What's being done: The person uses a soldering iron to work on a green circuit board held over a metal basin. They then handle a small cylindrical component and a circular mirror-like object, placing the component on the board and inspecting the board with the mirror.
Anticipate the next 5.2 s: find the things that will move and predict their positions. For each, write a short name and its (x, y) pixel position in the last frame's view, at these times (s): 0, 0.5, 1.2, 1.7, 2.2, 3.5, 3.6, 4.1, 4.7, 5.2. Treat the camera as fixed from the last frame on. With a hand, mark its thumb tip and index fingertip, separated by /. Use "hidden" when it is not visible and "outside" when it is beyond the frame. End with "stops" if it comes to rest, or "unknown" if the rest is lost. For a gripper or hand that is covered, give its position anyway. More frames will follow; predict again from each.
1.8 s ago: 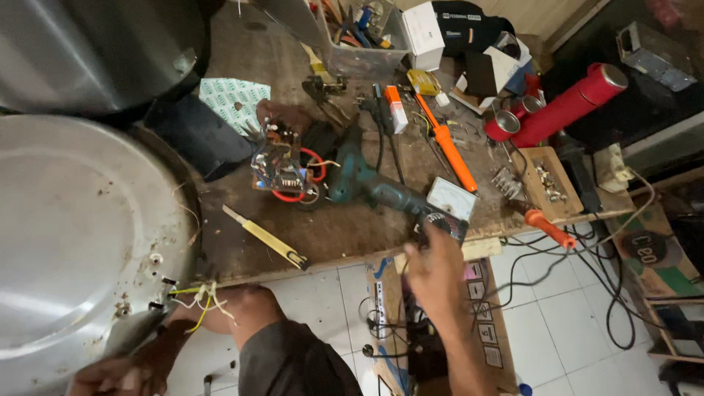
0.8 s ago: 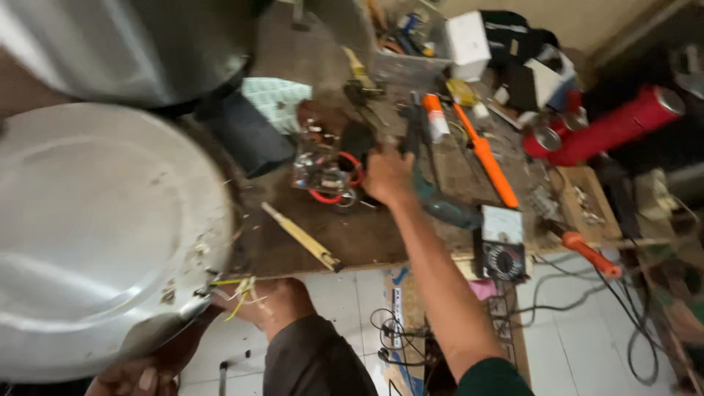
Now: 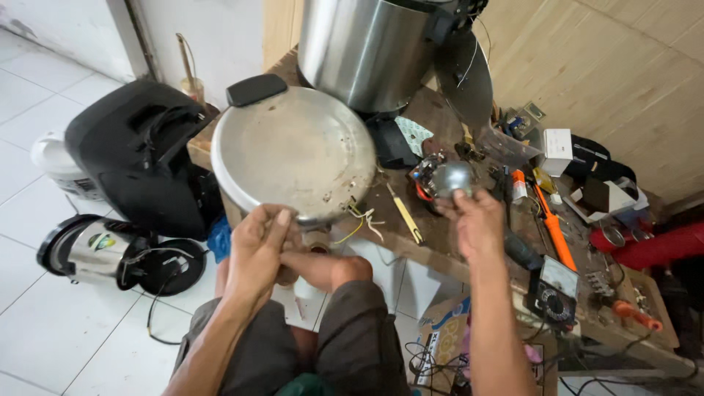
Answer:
round glass lens with chipped edge: (453, 179) (354, 248) (390, 376) outside outside outside outside outside outside outside
tiny blue cylindrical component: hidden hidden (345, 251) (352, 281) (356, 290) (365, 311) (364, 314) (364, 324) (363, 307) (362, 307)
left hand: (285, 211)/(293, 207) (315, 226)/(318, 211) (345, 267)/(342, 252) (350, 298)/(351, 273) (355, 308)/(353, 283) (363, 329)/(363, 301) (363, 332)/(363, 302) (363, 343)/(364, 309) (362, 326)/(365, 298) (362, 322)/(363, 297)
right hand: (461, 192)/(465, 190) (375, 268)/(369, 252) outside/(418, 387) outside outside outside outside outside outside outside

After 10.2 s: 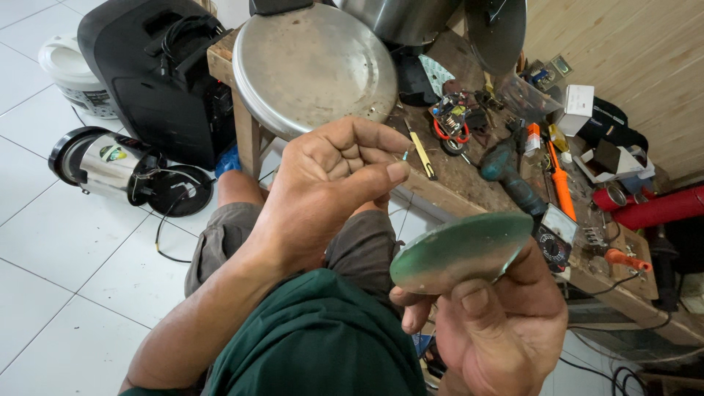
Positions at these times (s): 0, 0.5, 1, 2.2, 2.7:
round glass lens with chipped edge: (462, 253) (460, 251) (456, 249) (408, 202) (461, 185)
left hand: (406, 166)/(407, 148) (405, 167)/(405, 147) (403, 166)/(404, 148) (374, 168)/(370, 150) (314, 211)/(313, 207)
right hand: (470, 292)/(472, 246) (468, 287)/(472, 245) (465, 287)/(470, 242) (421, 222)/(423, 208) (461, 191)/(460, 195)

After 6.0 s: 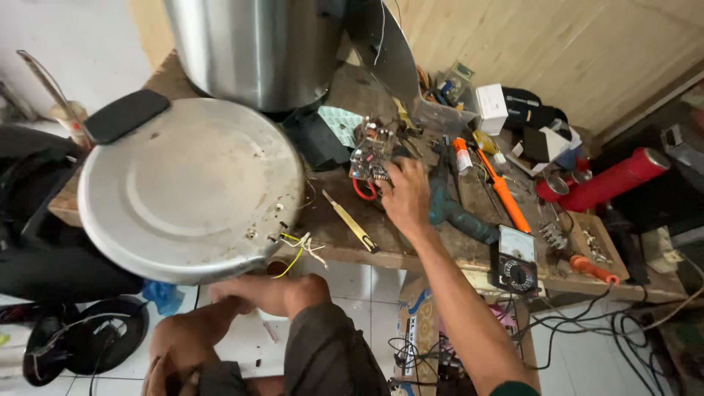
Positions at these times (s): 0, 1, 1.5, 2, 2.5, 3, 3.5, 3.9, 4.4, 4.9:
round glass lens with chipped edge: hidden (354, 356) (354, 356) (354, 356) (391, 267) (405, 234) (401, 254) outside outside outside
brown circuit board with yellow transformer: (373, 153) outside outside outside (82, 383) (98, 395) (71, 387) outside outside outside
left hand: (193, 365)/(163, 354) outside/(68, 374) outside outside outside outside outside/(25, 384) outside outside outside
right hand: (379, 181)/(386, 163) outside/(142, 333) outside outside/(41, 378) (399, 238)/(415, 230) (415, 231)/(422, 224) (406, 246)/(408, 250) outside outside outside

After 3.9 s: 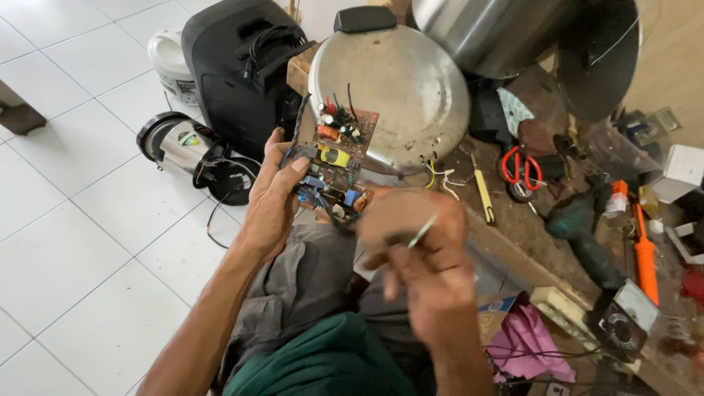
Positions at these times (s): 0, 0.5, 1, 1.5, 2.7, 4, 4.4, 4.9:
round glass lens with chipped edge: (396, 220) (359, 247) (352, 234) (367, 208) (374, 206) (394, 233) (385, 232) (400, 239)
brown circuit board with yellow transformer: (336, 163) (333, 167) (340, 162) (360, 131) (359, 134) (378, 154) (377, 150) (375, 149)
left hand: (300, 161)/(305, 151) (294, 169)/(288, 132) (302, 166)/(311, 156) (322, 136)/(329, 126) (322, 139)/(328, 126) (335, 164)/(344, 149) (337, 164)/(342, 150) (330, 164)/(338, 153)
right hand: (397, 252)/(387, 237) (370, 291)/(356, 278) (359, 271)/(350, 259) (367, 238)/(362, 231) (377, 234)/(373, 228) (402, 271)/(394, 253) (397, 271)/(391, 246) (392, 269)/(409, 205)

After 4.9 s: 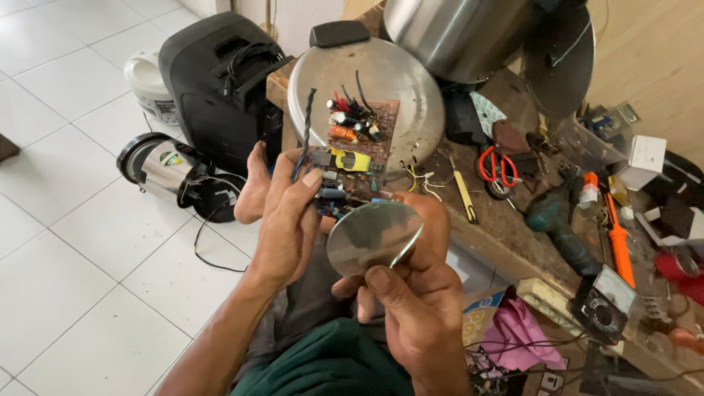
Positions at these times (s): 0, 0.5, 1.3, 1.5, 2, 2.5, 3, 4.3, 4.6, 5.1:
round glass lens with chipped edge: (374, 239) (377, 240) (379, 240) (378, 241) (377, 242) (379, 242) (379, 242) (433, 258) (423, 271) (392, 258)
brown circuit board with yellow transformer: (354, 158) (357, 160) (357, 160) (358, 160) (359, 162) (360, 162) (360, 161) (347, 177) (348, 188) (351, 204)
left hand: (312, 176)/(319, 165) (317, 176)/(321, 163) (316, 175)/(323, 161) (317, 175)/(323, 162) (318, 177)/(324, 163) (319, 177)/(327, 163) (320, 176)/(327, 164) (323, 190)/(318, 165) (329, 200)/(322, 174) (340, 218)/(327, 185)
right hand: (376, 270)/(389, 209) (379, 275)/(368, 253) (380, 273)/(382, 223) (379, 273)/(384, 217) (378, 278)/(372, 252) (380, 278)/(371, 256) (381, 277)/(371, 257) (451, 250)/(448, 246) (436, 241)/(417, 247) (390, 200)/(385, 203)

